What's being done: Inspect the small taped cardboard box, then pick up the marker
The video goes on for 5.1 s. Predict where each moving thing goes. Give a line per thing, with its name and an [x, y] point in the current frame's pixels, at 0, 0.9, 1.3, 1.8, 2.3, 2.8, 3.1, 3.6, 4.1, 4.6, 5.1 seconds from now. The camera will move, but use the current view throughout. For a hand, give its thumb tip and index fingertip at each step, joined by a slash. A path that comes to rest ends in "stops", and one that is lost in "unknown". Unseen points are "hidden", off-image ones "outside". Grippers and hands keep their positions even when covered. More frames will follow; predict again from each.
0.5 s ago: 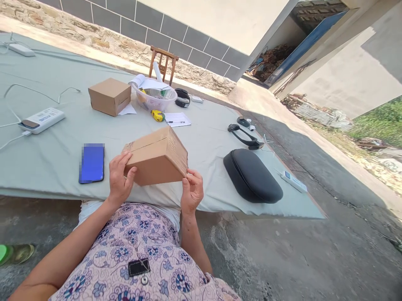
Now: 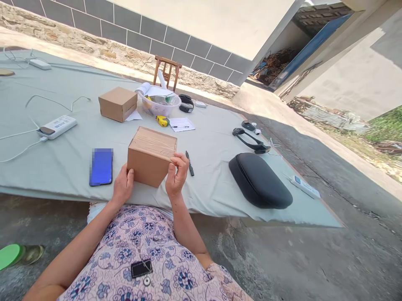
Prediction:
small taped cardboard box with black markings: [151, 156] [154, 153] [157, 155] [156, 154] [159, 160] [157, 160] [157, 162] [162, 171] [158, 166] [157, 163] [158, 163]
left hand: [131, 169]/[133, 164] [141, 173]/[136, 161] [146, 175]/[138, 160] [150, 177]/[136, 162] [137, 170]/[136, 164] [126, 167]/[131, 164] [125, 172]/[132, 162] [156, 197]/[138, 163] unknown
right hand: [173, 164]/[169, 159] [166, 177]/[175, 166] [172, 177]/[177, 169] [164, 180]/[171, 171] [167, 181]/[162, 176] [166, 185]/[159, 176] [174, 184]/[172, 175] [193, 187]/[191, 179] [191, 177]/[186, 169] [190, 177]/[183, 171] [189, 177]/[182, 172]

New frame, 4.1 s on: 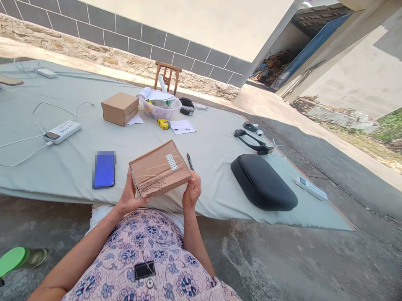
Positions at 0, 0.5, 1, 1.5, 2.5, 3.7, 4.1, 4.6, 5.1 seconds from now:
small taped cardboard box with black markings: [160, 169] [159, 165] [160, 165] [156, 160] [159, 159] [168, 167] [170, 172] [173, 175] [178, 178]
right hand: [193, 179]/[187, 171] [192, 180]/[184, 174] [191, 180]/[184, 174] [179, 182]/[177, 174] [176, 180]/[171, 176] [165, 187]/[195, 173] [193, 184]/[199, 177] [205, 186]/[206, 178] [185, 185]/[212, 169]

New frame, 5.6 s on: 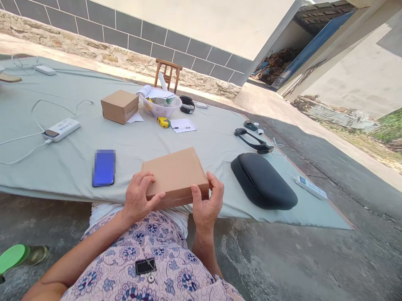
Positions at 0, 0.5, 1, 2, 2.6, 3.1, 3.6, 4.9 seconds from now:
small taped cardboard box with black markings: [175, 177] [168, 174] [168, 172] [160, 163] [161, 164] [163, 165] [167, 157] [164, 163]
left hand: [162, 190]/[155, 182] [152, 181]/[139, 161] [154, 185]/[136, 164] [150, 179]/[137, 163] [149, 177]/[132, 162] [151, 179]/[133, 161] [149, 178]/[134, 163] [143, 180]/[140, 170]
right hand: [194, 184]/[204, 173] [194, 191]/[197, 180] [194, 180]/[196, 175] [168, 182]/[184, 174] [171, 180]/[184, 174] [168, 181]/[185, 173] [174, 180]/[188, 170] [172, 182]/[178, 182]

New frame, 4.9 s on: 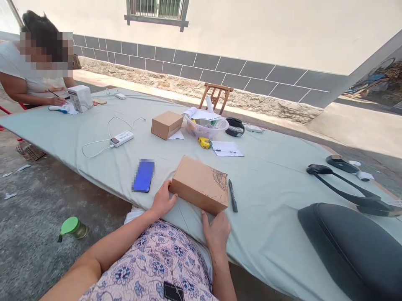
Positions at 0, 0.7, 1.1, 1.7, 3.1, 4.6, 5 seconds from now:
small taped cardboard box with black markings: [199, 184] [199, 184] [198, 184] [205, 187] [209, 194] [206, 186] [203, 186]
left hand: [175, 195]/[173, 184] [173, 194]/[173, 183] [172, 194]/[173, 183] [186, 202]/[174, 178] [180, 196]/[179, 188] [199, 182]/[194, 161] [204, 188]/[202, 172]
right hand: [204, 208]/[212, 210] [206, 209]/[211, 209] [206, 209]/[211, 209] [204, 209]/[225, 208] [235, 221]/[225, 214] [218, 190]/[233, 178] [206, 188]/[218, 174]

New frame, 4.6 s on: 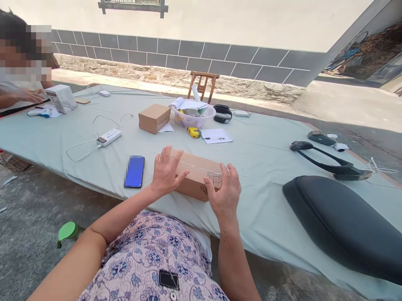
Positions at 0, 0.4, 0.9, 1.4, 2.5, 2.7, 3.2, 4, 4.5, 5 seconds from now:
small taped cardboard box with black markings: [195, 175] [193, 175] [195, 175] [192, 175] [193, 173] [196, 171] [195, 172] [200, 169] [195, 169] [196, 170]
left hand: [188, 171]/[182, 152] [193, 177]/[191, 162] [193, 179]/[191, 162] [190, 183]/[194, 158] [177, 170]/[174, 151] [172, 176]/[174, 164] [168, 184]/[169, 180] [163, 180]/[167, 179] [190, 166]/[176, 153] [181, 170]/[171, 153]
right hand: [206, 177]/[220, 163] [196, 176]/[206, 162] [204, 176]/[211, 161] [191, 179]/[195, 156] [209, 177]/[217, 161] [212, 183]/[217, 174] [206, 194]/[207, 193] [221, 191]/[230, 181] [198, 179]/[215, 177] [209, 197]/[206, 190]

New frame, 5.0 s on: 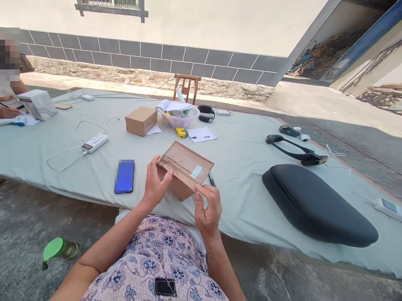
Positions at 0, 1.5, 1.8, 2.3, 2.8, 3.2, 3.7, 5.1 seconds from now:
small taped cardboard box with black markings: [185, 169] [185, 169] [191, 171] [191, 175] [189, 176] [190, 177] [193, 184] [180, 170]
left hand: [170, 170]/[160, 155] [184, 193]/[177, 169] [182, 194]/[181, 175] [170, 185]/[175, 177] [189, 211]/[173, 176] [183, 203]/[173, 177] [174, 209]/[174, 182] [159, 179]/[156, 174]
right hand: [198, 193]/[195, 187] [197, 188]/[195, 182] [212, 185]/[222, 175] [200, 194]/[203, 200] [185, 199]/[192, 212] [183, 200]/[189, 213] [226, 188]/[223, 200] [190, 188]/[201, 190]

